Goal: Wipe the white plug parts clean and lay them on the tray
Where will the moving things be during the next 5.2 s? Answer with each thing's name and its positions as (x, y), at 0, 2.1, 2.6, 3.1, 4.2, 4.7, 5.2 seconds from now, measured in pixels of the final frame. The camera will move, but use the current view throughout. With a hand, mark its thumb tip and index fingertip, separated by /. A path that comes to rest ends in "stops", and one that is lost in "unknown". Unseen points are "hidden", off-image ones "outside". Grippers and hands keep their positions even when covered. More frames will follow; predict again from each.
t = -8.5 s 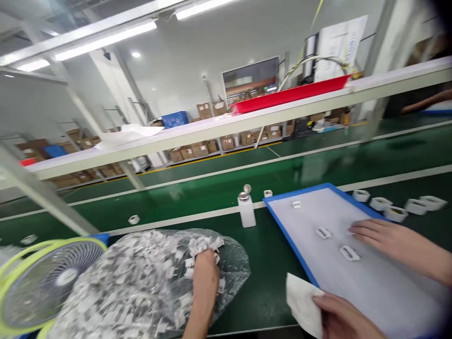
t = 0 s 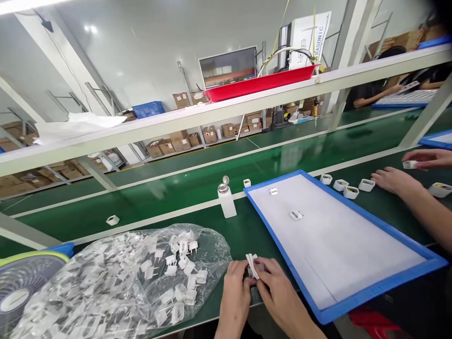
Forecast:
white wiping cloth: (252, 265) (286, 267) (296, 267) (305, 267) hidden hidden hidden
white two-pin plug part: (249, 271) (250, 277) (257, 283) (257, 276) (315, 235) (333, 234) (333, 234)
left hand: (246, 281)/(256, 267) (244, 274)/(257, 283) (256, 291)/(264, 284) (249, 275)/(266, 278) (323, 244)/(324, 248) (263, 247)/(269, 251) (191, 247)/(200, 243)
right hand: (263, 276)/(248, 267) (296, 276)/(288, 274) unknown

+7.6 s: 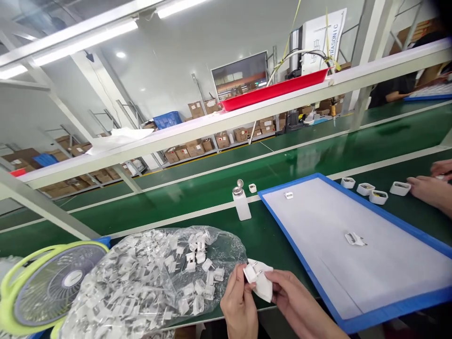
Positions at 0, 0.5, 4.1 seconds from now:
white wiping cloth: (263, 281) (278, 266) (370, 266)
white two-pin plug part: (250, 273) (253, 274) (338, 223)
left hand: (240, 282)/(245, 265) (253, 280)/(247, 268) (338, 237)/(337, 217)
right hand: (268, 269)/(263, 280) (284, 282)/(272, 266) (389, 264)/(387, 270)

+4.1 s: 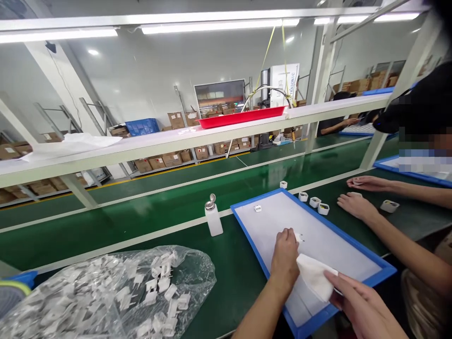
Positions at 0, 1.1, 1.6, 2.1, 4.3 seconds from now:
white wiping cloth: (315, 276) hidden (250, 271) (234, 295) hidden
white two-pin plug part: hidden hidden (229, 287) (228, 289) (227, 309)
left hand: (295, 250)/(295, 232) (164, 300)/(178, 294) (230, 289)/(229, 279) (220, 298)/(232, 283) (232, 324)/(228, 305)

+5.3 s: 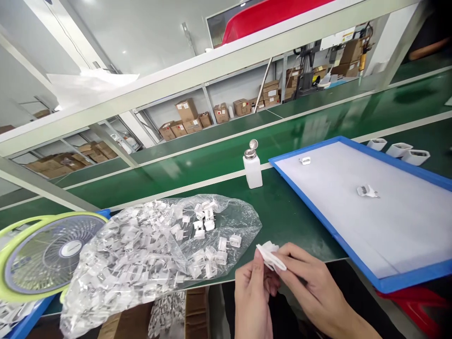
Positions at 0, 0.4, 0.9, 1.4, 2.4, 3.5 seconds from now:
white wiping cloth: (270, 256) (289, 237) (284, 240) (286, 242) (309, 239) (325, 248)
left hand: (263, 252)/(275, 273) (278, 231)/(280, 249) (271, 244)/(281, 237) (269, 241)/(283, 238) (273, 246)/(281, 242) (272, 244)/(281, 245)
right hand: (280, 270)/(262, 268) (291, 235)/(294, 257) (290, 259)/(277, 236) (287, 255)/(277, 236) (312, 249)/(299, 232) (331, 257)/(326, 276)

